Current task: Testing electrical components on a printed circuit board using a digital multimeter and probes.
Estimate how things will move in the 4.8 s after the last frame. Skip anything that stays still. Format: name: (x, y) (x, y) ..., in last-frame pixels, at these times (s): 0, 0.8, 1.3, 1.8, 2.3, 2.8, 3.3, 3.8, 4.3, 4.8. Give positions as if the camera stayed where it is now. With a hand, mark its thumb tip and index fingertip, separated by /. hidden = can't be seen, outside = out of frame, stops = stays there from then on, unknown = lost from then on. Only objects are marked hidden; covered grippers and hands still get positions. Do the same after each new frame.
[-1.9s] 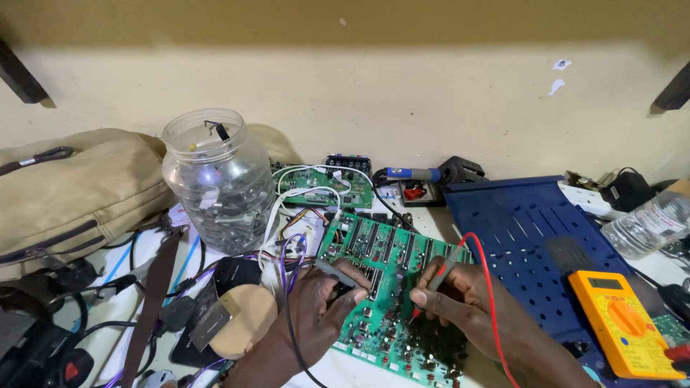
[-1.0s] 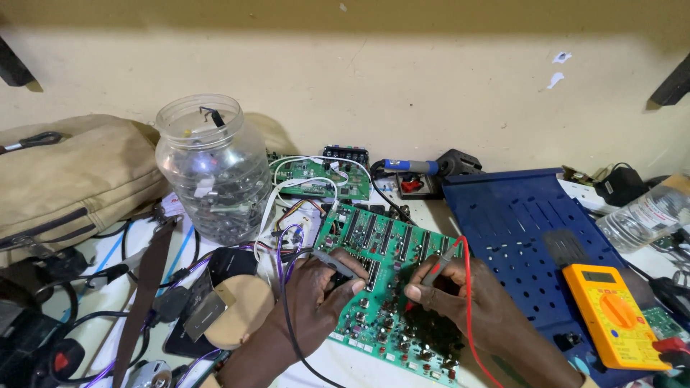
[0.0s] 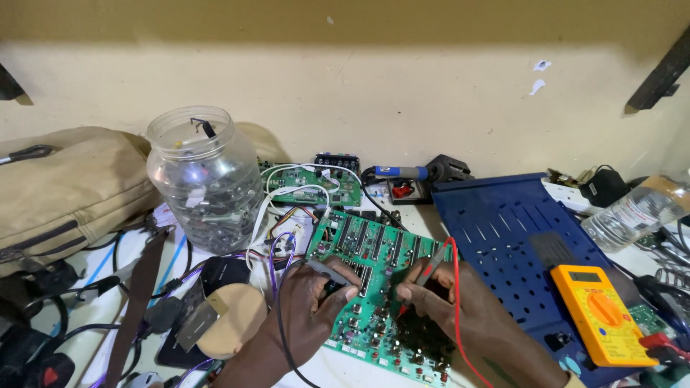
grey multimeter probe with red lead: (427, 273) (426, 274) (427, 274) (426, 274) (426, 273) (423, 275) (421, 276) (420, 279) (413, 285) (406, 285)
right hand: (396, 283)/(411, 303) (397, 286)/(411, 311) (401, 286)/(405, 298) (397, 277)/(412, 301) (399, 282)/(403, 300) (394, 283)/(405, 307) (393, 283)/(407, 306) (395, 283)/(412, 310) (388, 290)/(395, 311) (388, 297)/(396, 305)

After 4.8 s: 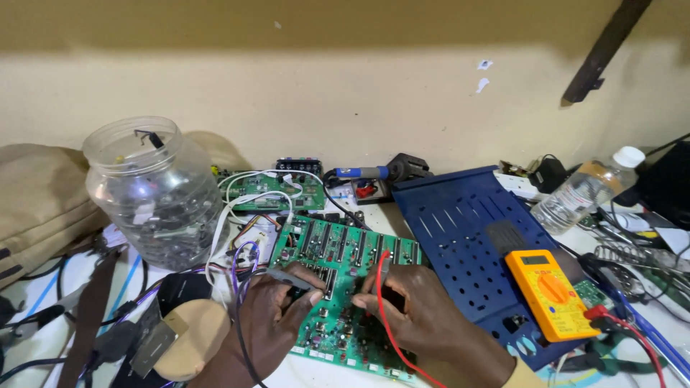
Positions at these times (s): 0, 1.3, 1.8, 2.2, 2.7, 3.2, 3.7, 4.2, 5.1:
grey multimeter probe with red lead: (369, 283) (370, 304) (376, 300) (369, 305) (364, 304) (366, 303) (359, 304) (376, 284) (378, 282)
right hand: (350, 297)/(360, 304) (339, 305)/(342, 305) (347, 300)/(348, 303) (339, 303)/(342, 305) (335, 304)/(339, 307) (336, 301)/(342, 307) (324, 306)/(344, 312) (347, 300)/(347, 293) (352, 298)/(361, 304)

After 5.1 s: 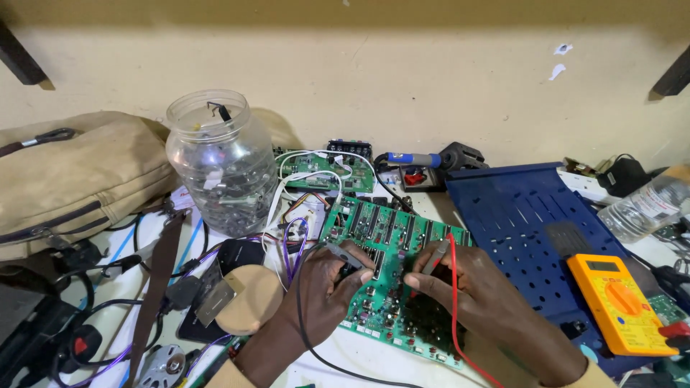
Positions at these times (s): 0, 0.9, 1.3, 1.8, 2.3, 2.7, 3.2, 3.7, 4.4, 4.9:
right hand: (405, 276)/(411, 284) (409, 270)/(414, 281) (410, 268)/(415, 279) (408, 275)/(412, 283) (406, 262)/(420, 287) (405, 263)/(420, 285) (409, 261)/(419, 285) (406, 268)/(419, 284) (405, 273)/(414, 282) (399, 286)/(408, 288)

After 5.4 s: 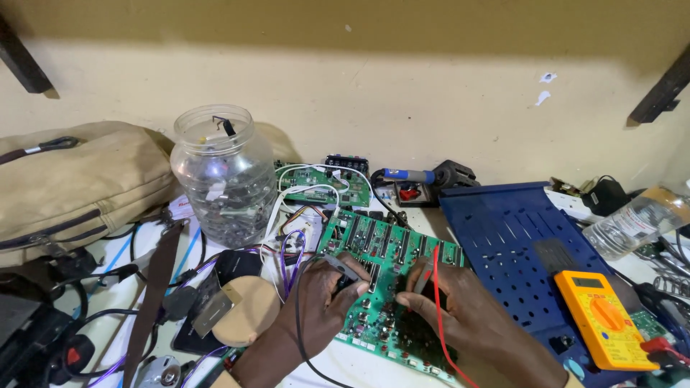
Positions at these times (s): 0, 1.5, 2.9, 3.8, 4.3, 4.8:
grey multimeter probe with red lead: (423, 280) (427, 335) (400, 342) (502, 312) (493, 321) (489, 329)
right hand: (393, 292)/(409, 304) (406, 326)/(402, 304) (379, 334)/(385, 327) (470, 318)/(469, 319) (464, 331)/(454, 327) (460, 340)/(461, 334)

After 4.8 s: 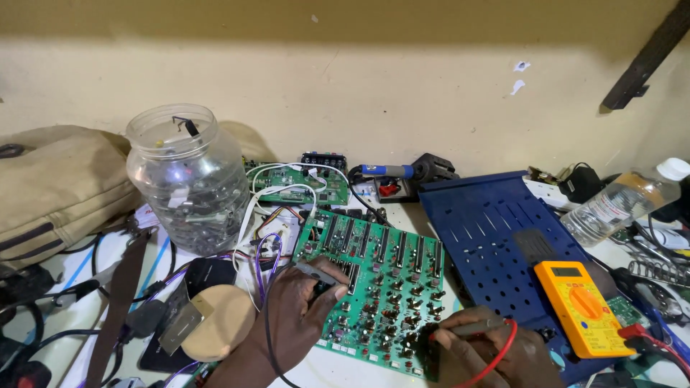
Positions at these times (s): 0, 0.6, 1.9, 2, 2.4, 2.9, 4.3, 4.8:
right hand: (441, 342)/(443, 335) (455, 339)/(441, 329) (454, 330)/(454, 327) (450, 333)/(449, 328) (448, 332)/(447, 327) (449, 331)/(446, 329) (445, 338)/(443, 334) (449, 331)/(453, 327)

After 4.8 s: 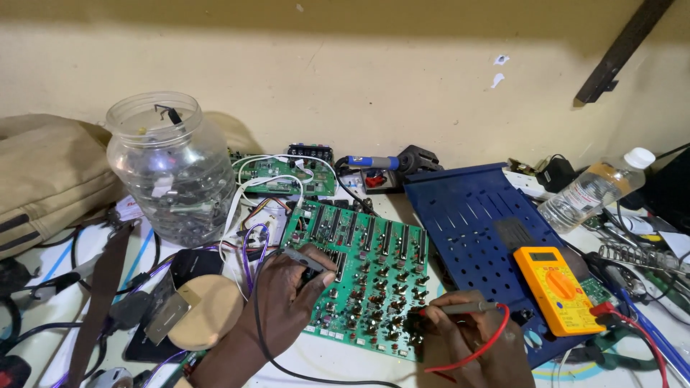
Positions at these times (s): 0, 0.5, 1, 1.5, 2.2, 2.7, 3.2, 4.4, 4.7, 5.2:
grey multimeter probe with red lead: (459, 308) (456, 307) (452, 305) (452, 304) (458, 310) (461, 307) (459, 310) (460, 317) (458, 310) (473, 298)
right hand: (432, 312)/(435, 308) (427, 310)/(431, 308) (427, 310)/(429, 310) (426, 310)/(431, 308) (427, 314)/(423, 320) (435, 313)/(432, 312) (432, 316)/(427, 318) (435, 319)/(429, 311) (432, 311)/(426, 311) (444, 302)/(442, 296)

